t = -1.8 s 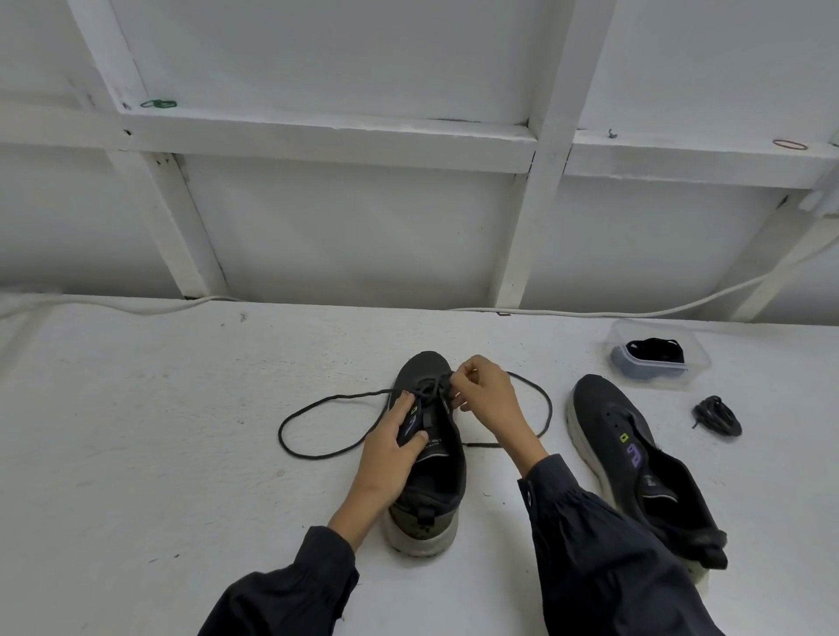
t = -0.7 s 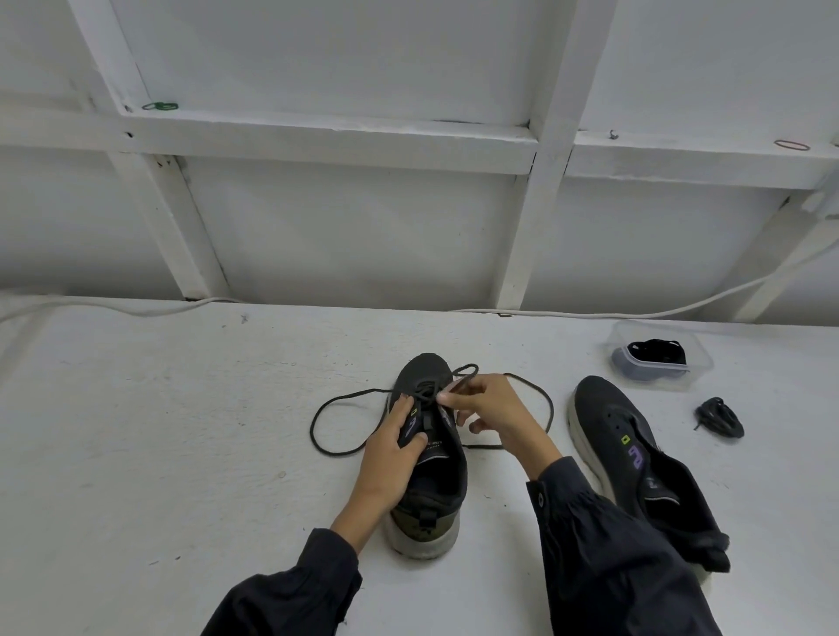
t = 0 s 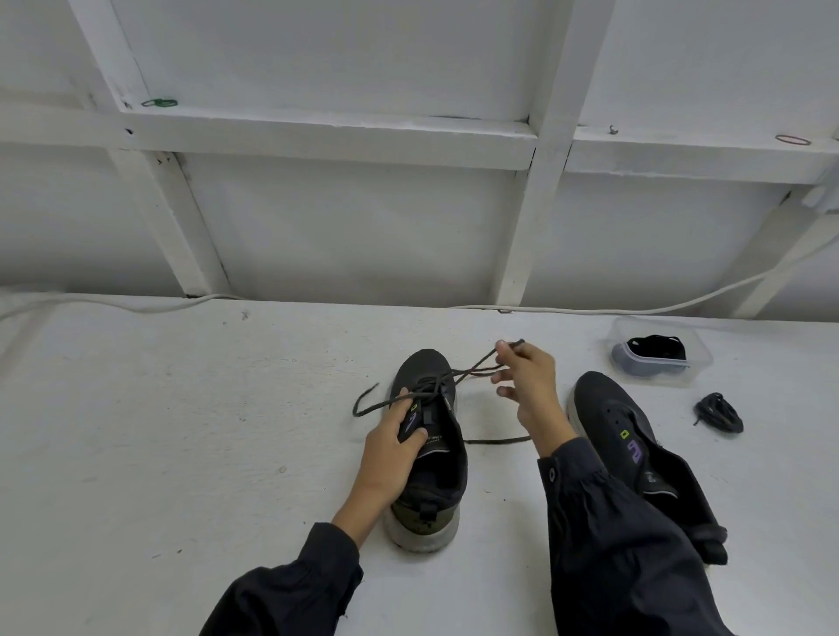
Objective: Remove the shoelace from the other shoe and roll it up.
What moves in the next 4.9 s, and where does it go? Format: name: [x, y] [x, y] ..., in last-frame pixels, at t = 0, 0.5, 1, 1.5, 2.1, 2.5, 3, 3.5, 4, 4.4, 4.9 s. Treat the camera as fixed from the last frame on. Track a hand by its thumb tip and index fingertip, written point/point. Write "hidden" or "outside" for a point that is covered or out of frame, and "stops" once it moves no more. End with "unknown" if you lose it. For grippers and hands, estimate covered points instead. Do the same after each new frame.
dark shoelace: [469, 371] [475, 375] [476, 375] [498, 373] [492, 392] [489, 391] [483, 384] [472, 382] [460, 381] [456, 381] [447, 382]
left hand: [421, 428]/[413, 389] [421, 429]/[410, 388] [421, 428]/[409, 387] [426, 420]/[411, 386] [413, 383]/[409, 391] [408, 370]/[401, 376] [399, 364]/[397, 377] [398, 363]/[388, 381] [409, 375]/[396, 393] [399, 359]/[387, 383] [406, 371]/[397, 389]
right hand: [493, 344]/[491, 353] [486, 352]/[485, 365] [472, 357]/[473, 369] [508, 352]/[505, 371] [427, 398]/[431, 381] [420, 408]/[439, 384] [429, 416]/[444, 385] stops

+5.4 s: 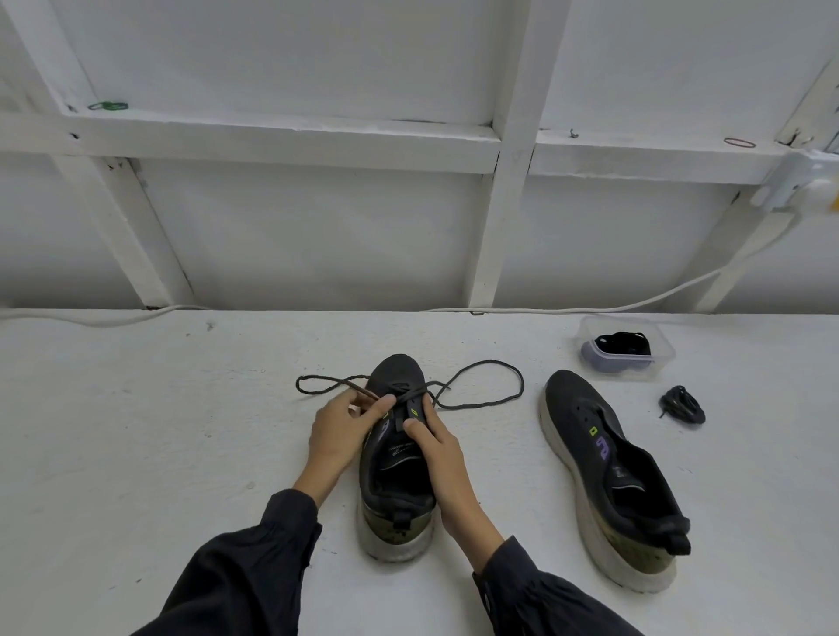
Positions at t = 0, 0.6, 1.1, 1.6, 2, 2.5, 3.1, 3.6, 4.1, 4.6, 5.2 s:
dark shoelace: [401, 391] [392, 391] [386, 389] [393, 393] [394, 389] [399, 388] [398, 386] [401, 385] [403, 386] [416, 377] [428, 369]
left hand: [388, 392]/[376, 403] [367, 378]/[363, 386] [368, 381]/[365, 392] [379, 400]/[376, 407] [359, 379]/[361, 403] [408, 427]/[381, 388] [395, 438]/[376, 388] stops
right hand: [398, 420]/[412, 390] [400, 421]/[412, 391] [398, 421]/[414, 391] [396, 419]/[409, 392] [404, 413]/[416, 393] [416, 392]/[412, 382] [415, 382]/[417, 382] [413, 388]/[412, 387] [411, 389]/[415, 385] [416, 374]/[422, 379] [424, 353]/[431, 365]

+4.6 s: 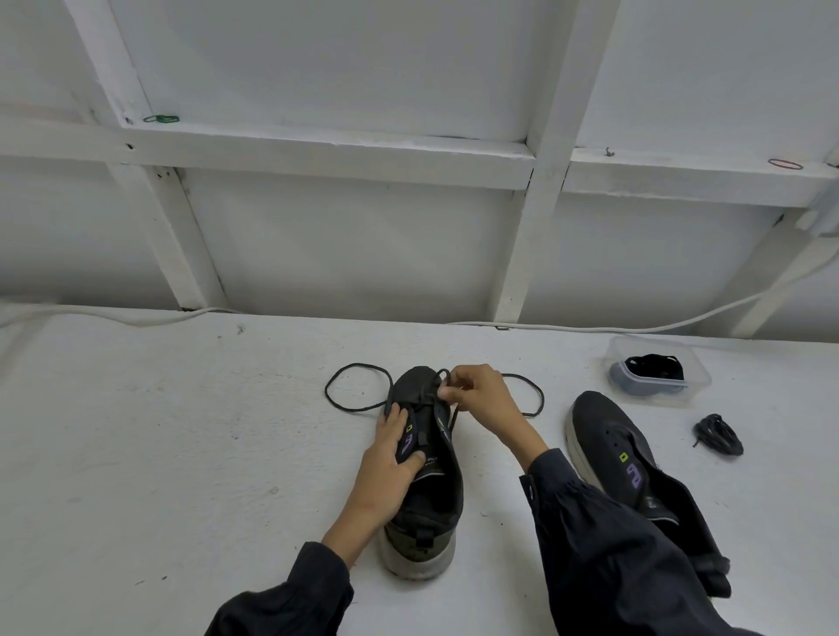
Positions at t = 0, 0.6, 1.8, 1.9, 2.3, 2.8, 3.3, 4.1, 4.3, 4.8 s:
dark shoelace: [440, 391] [453, 383] [472, 384] [472, 383] [479, 383] [481, 381] [493, 380] [497, 383] [495, 393] [497, 403]
left hand: [420, 452]/[402, 402] [421, 451]/[400, 403] [420, 452]/[402, 405] [420, 452]/[402, 404] [420, 452]/[402, 404] [418, 453]/[401, 405] [419, 452]/[403, 404] [421, 452]/[401, 405] [425, 434]/[406, 404] [408, 405]/[409, 402]
right hand: [441, 388]/[446, 393] [450, 367]/[456, 380] [463, 355]/[478, 376] [473, 348]/[483, 371] [480, 345]/[487, 364] [467, 358]/[473, 374] [437, 388]/[446, 401] [456, 380]/[452, 395] [479, 389]/[465, 422] [422, 413]/[427, 393]

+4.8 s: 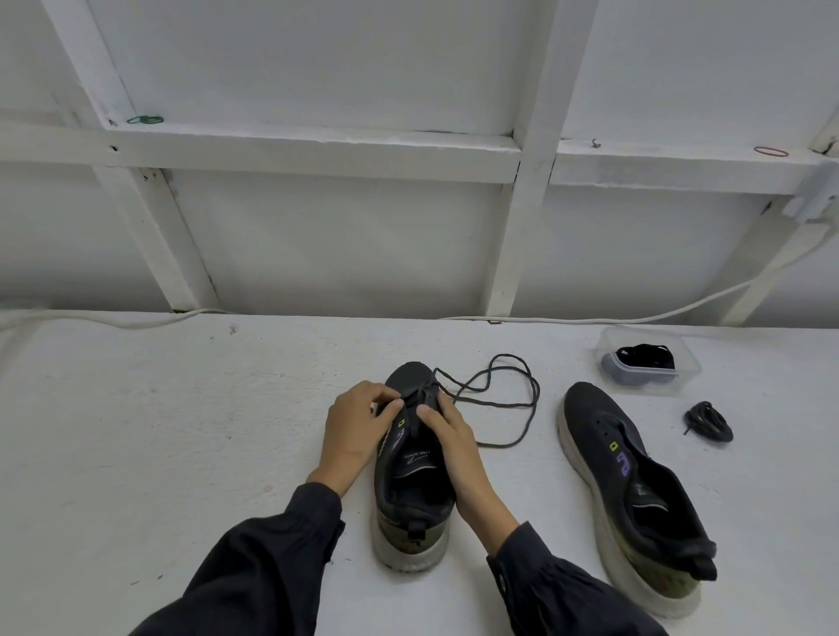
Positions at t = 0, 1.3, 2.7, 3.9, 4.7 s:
dark shoelace: [488, 396] [472, 389] [454, 384] [421, 384] [408, 383]
left hand: [400, 401]/[401, 398] [385, 370]/[382, 381] [394, 384]/[389, 390] [366, 355]/[362, 370] [395, 388]/[389, 393]
right hand: [413, 408]/[419, 388] [418, 429]/[413, 414] [420, 428]/[413, 417] [421, 426]/[412, 416] [421, 426]/[414, 423]

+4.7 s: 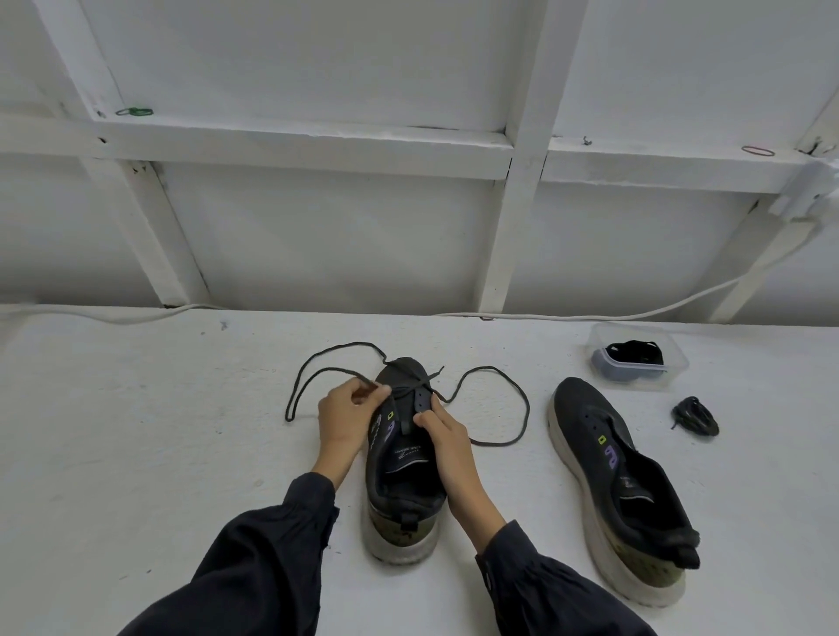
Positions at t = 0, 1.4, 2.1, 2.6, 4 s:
dark shoelace: [400, 378] [384, 378] [402, 394] [418, 413] [419, 388]
left hand: [386, 383]/[381, 388] [390, 364]/[399, 369] [420, 354]/[460, 377] [444, 377]/[476, 402] [428, 368]/[475, 383]
right hand: [412, 420]/[405, 417] [396, 413]/[396, 414] [420, 360]/[423, 362] [440, 370]/[418, 353] [428, 354]/[426, 364]

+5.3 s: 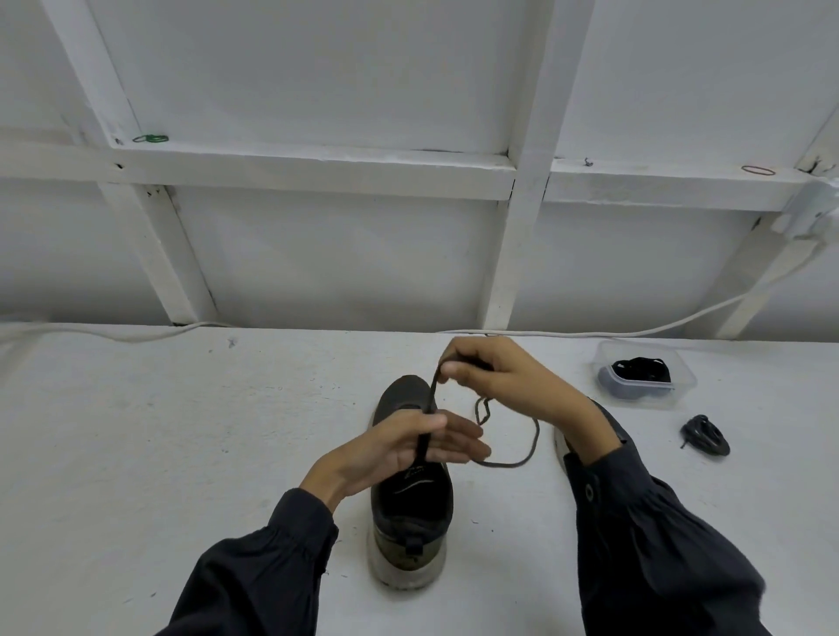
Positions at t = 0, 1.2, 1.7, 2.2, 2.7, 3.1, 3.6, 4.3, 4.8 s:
dark shoelace: [433, 407] [435, 410] [421, 407] [437, 421] [418, 412] [432, 421] [423, 402] [440, 427] [438, 434]
left hand: [452, 412]/[486, 428] [457, 426]/[487, 422] [442, 375]/[474, 382] [450, 369]/[495, 425] [419, 344]/[474, 393] [465, 412]/[487, 431] [451, 404]/[482, 390] [475, 448]/[500, 441] [471, 399]/[492, 455]
right hand: [443, 365]/[441, 380] [437, 375]/[440, 381] [412, 445]/[416, 460] [434, 372]/[436, 384] [413, 456]/[412, 464] [441, 376]/[444, 390] [412, 458]/[402, 464] [434, 400]/[440, 403] [441, 374]/[443, 402]

